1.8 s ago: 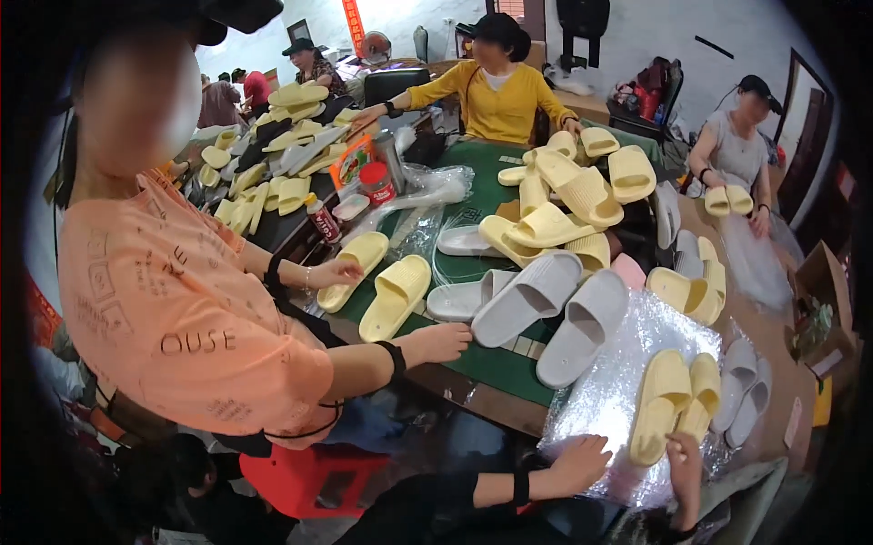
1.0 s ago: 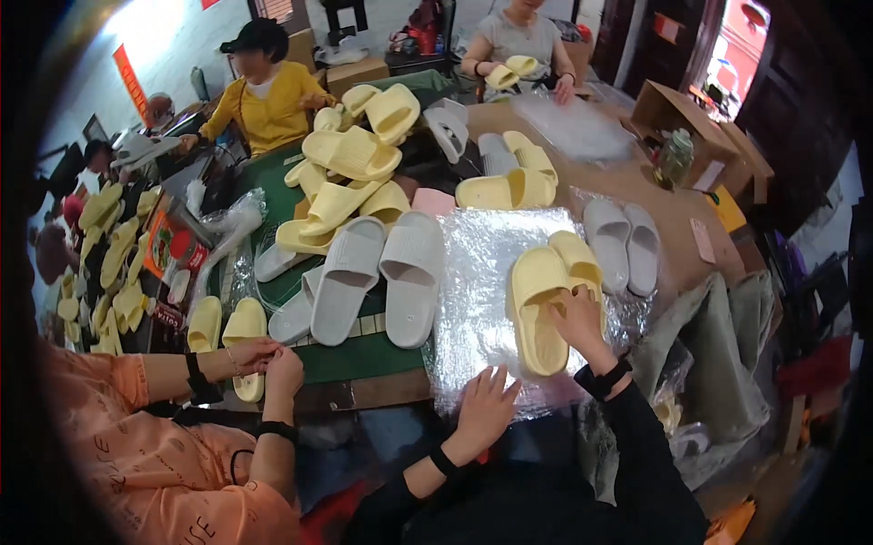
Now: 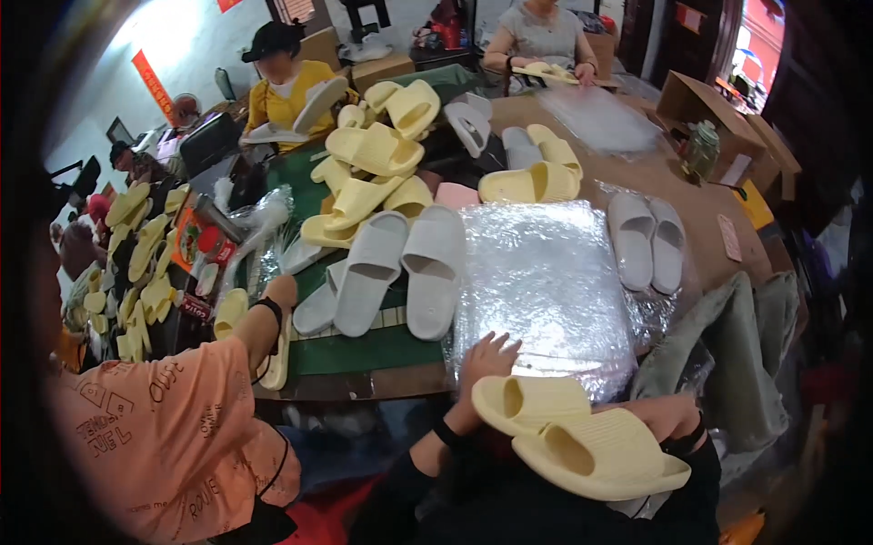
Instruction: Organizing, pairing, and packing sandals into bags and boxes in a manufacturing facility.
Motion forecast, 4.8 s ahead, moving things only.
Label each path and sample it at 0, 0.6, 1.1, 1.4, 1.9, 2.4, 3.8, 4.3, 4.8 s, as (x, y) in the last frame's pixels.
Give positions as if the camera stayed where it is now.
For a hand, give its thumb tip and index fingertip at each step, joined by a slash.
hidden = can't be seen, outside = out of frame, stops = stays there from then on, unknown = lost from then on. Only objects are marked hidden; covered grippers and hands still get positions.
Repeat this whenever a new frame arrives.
pair of yellow sandals: (573, 436) (595, 399) (569, 355) (571, 299) (559, 298) (597, 357) (665, 222) stops
clear plastic bag: (539, 289) (538, 286) (544, 298) (549, 303) (559, 309) (579, 366) (664, 232) stops
pair of grey sandals: (402, 272) (402, 272) (402, 272) (402, 272) (402, 272) (402, 272) (402, 272) (397, 274) (503, 270)
left hand: (511, 367)/(512, 347) (509, 353)/(514, 337) (540, 385)/(558, 367) (549, 417)/(571, 402) (511, 368)/(521, 347) (557, 434)/(558, 426) (490, 344)/(485, 320) (408, 281)/(399, 269) (495, 310)/(480, 267)
right hand: (615, 453)/(577, 426) (580, 416)/(590, 410) (551, 378)/(562, 375) (548, 326)/(554, 318) (537, 409)/(535, 366) (573, 401)/(573, 393) (538, 378)/(526, 358) (511, 393)/(512, 385) (507, 392)/(507, 377)

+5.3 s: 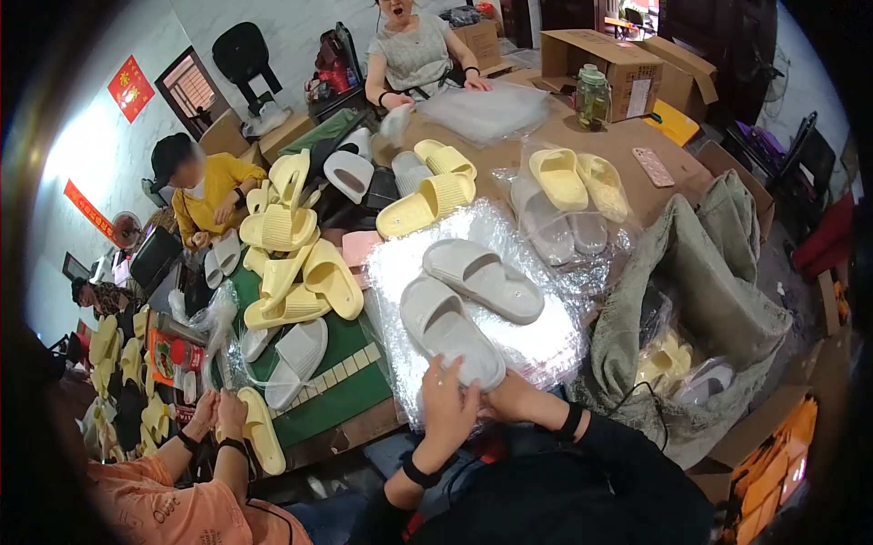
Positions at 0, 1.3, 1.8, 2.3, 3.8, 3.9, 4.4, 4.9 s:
pair of grey sandals: (467, 305) (477, 329) (451, 384) (514, 428) (524, 381) (519, 371) (505, 297) (506, 303)
clear plastic bag: (484, 313) (484, 313) (484, 313) (484, 313) (409, 324) (398, 328) (420, 344) (416, 341)
left hand: (478, 385)/(459, 356) (487, 385)/(480, 378) (470, 363)/(468, 355) (440, 362)/(439, 352) (456, 367)/(455, 355) (472, 371)/(472, 360) (500, 372)/(491, 347) (492, 380)/(467, 352)
right hand: (475, 410)/(464, 388) (574, 359)/(548, 348) (511, 393)/(478, 385) (563, 432)/(525, 420) (531, 399)/(542, 378) (518, 389)/(530, 367) (526, 322)/(534, 297) (517, 334)/(524, 303)

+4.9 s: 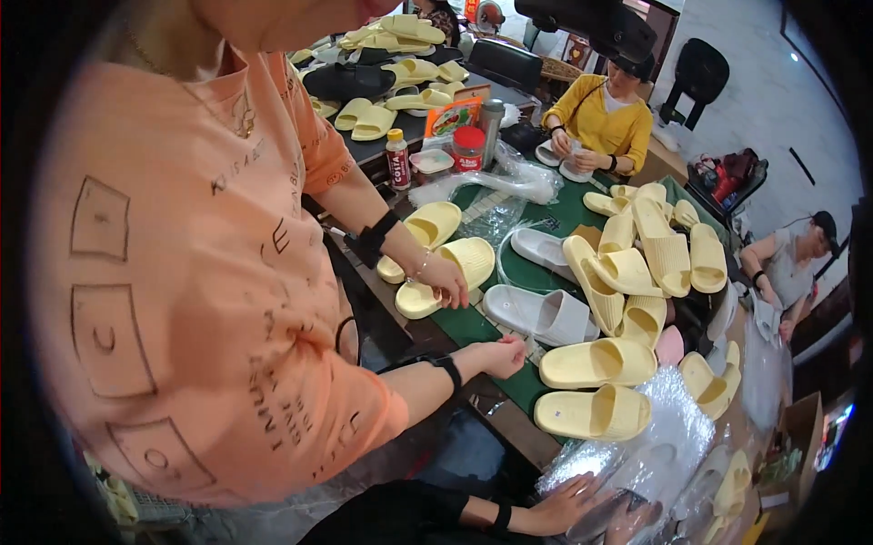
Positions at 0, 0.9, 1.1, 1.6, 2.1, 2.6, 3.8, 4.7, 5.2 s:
pair of grey sandals: (634, 484) (650, 474) (654, 457) (654, 451) (642, 441) (639, 452) (668, 456) stops
left hand: (582, 509)/(612, 485) (593, 503)/(605, 497) (590, 503)/(601, 499) (593, 509)/(608, 500) (585, 492)/(596, 487) (583, 497)/(590, 494) (587, 490)/(592, 487) (591, 496)/(589, 499) (595, 496)/(594, 500)
right hand: (614, 505)/(638, 498) (645, 482)/(671, 479) (652, 451)/(678, 451) (646, 462)/(673, 465) (611, 470)/(644, 445) (578, 492)/(630, 462) (615, 512)/(632, 495) (604, 482)/(630, 461) (614, 504)/(643, 483)

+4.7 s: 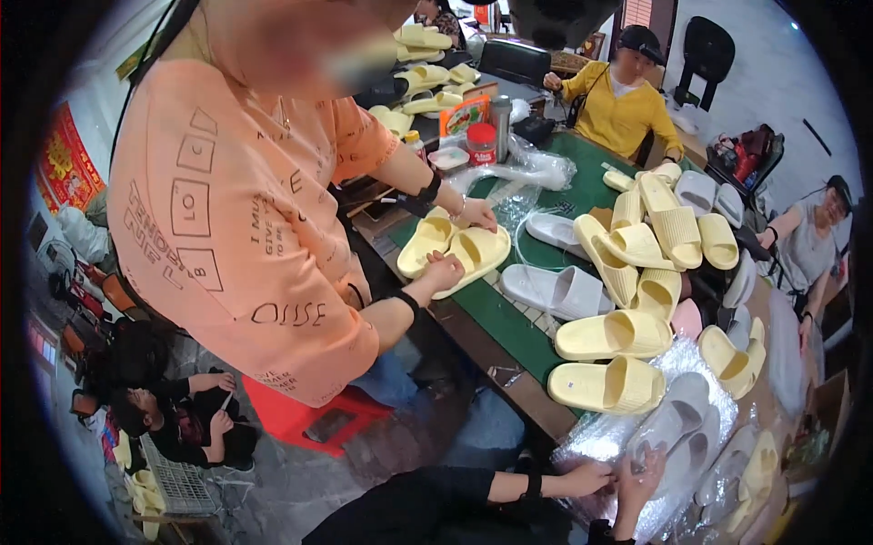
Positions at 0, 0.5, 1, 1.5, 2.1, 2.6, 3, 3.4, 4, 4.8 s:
pair of grey sandals: (675, 443) (675, 443) (675, 443) (675, 443) (675, 443) (688, 435) (764, 439) (766, 448) (766, 425) (766, 425)
clear plastic bag: (662, 450) (663, 443) (666, 437) (664, 442) (674, 441) (675, 453) (779, 449) (772, 457) (763, 434) (763, 434)
pair of yellow sandals: (610, 360) (610, 360) (610, 360) (610, 360) (610, 360) (610, 360) (610, 360) (610, 360) (611, 362) (664, 445)
left hand: (612, 479)/(611, 482) (616, 479)/(616, 484) (613, 480)/(611, 487) (610, 482)/(607, 485) (618, 489)/(617, 497) (598, 518)/(622, 507) (590, 491)/(614, 470) (589, 494)/(614, 473) (599, 376)/(610, 338) (665, 425)/(658, 427)
right hand: (625, 464)/(651, 442) (637, 490)/(666, 468) (651, 485)/(674, 473) (627, 466)/(661, 451) (610, 536)/(659, 492) (669, 500)/(679, 481) (784, 480)/(795, 466) (770, 463)/(783, 447) (617, 485)/(629, 463) (609, 494)/(610, 481)

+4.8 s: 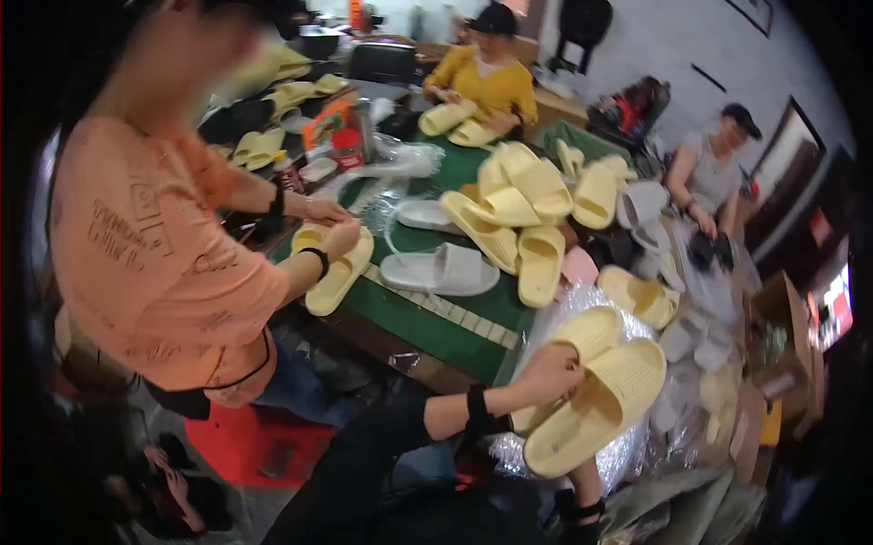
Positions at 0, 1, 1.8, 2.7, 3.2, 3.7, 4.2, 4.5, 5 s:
pair of yellow sandals: (587, 388) (628, 378) (611, 382) (611, 381) (609, 383) (598, 453) (551, 517) (570, 499) (603, 420)
left hand: (579, 369)/(574, 372) (628, 370)/(619, 371) (556, 458)/(569, 436) (530, 461)/(547, 444) (527, 467)/(553, 447) (534, 440)/(545, 428) (529, 426)/(551, 417) (549, 418)/(564, 405) (557, 463)/(587, 452)
right hand: (558, 448)/(554, 435) (553, 448)/(555, 433) (603, 444)/(591, 433) (597, 393)/(613, 372) (598, 379)/(613, 369) (603, 490)/(597, 475) (566, 544)/(553, 512) (566, 523)/(560, 511) (583, 434)/(587, 434)

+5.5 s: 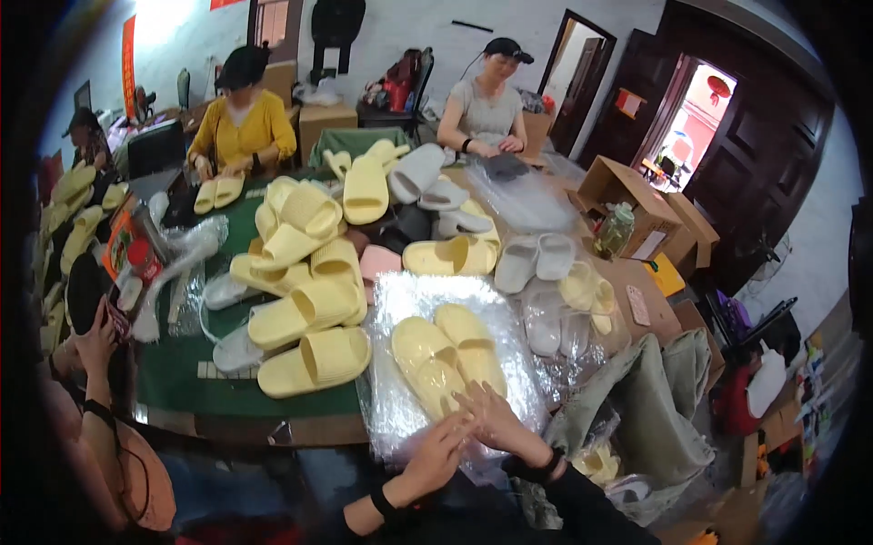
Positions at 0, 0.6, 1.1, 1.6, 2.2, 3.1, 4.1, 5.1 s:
pair of yellow sandals: (449, 360) (455, 362) (555, 233) (553, 260) stops
clear plastic bag: (447, 371) (453, 369) (569, 234) (562, 276) (554, 274) stops
pair of yellow sandals: (310, 338) (310, 338) (310, 338) (310, 338) (310, 338) (315, 334) (331, 346) (385, 356)
left hand: (467, 443)/(480, 423) (475, 435)/(472, 406) (442, 435)/(440, 411) (442, 435)/(443, 411) (422, 416)/(418, 390) (349, 354)/(313, 317) (339, 348)/(331, 339) (460, 442)/(458, 413)
right hand: (467, 418)/(465, 397) (508, 419)/(497, 387) (632, 244)/(635, 231) (533, 304)/(542, 276) (447, 410)/(439, 394) (461, 413)/(446, 394) (467, 417)/(450, 397) (463, 420)/(448, 402)

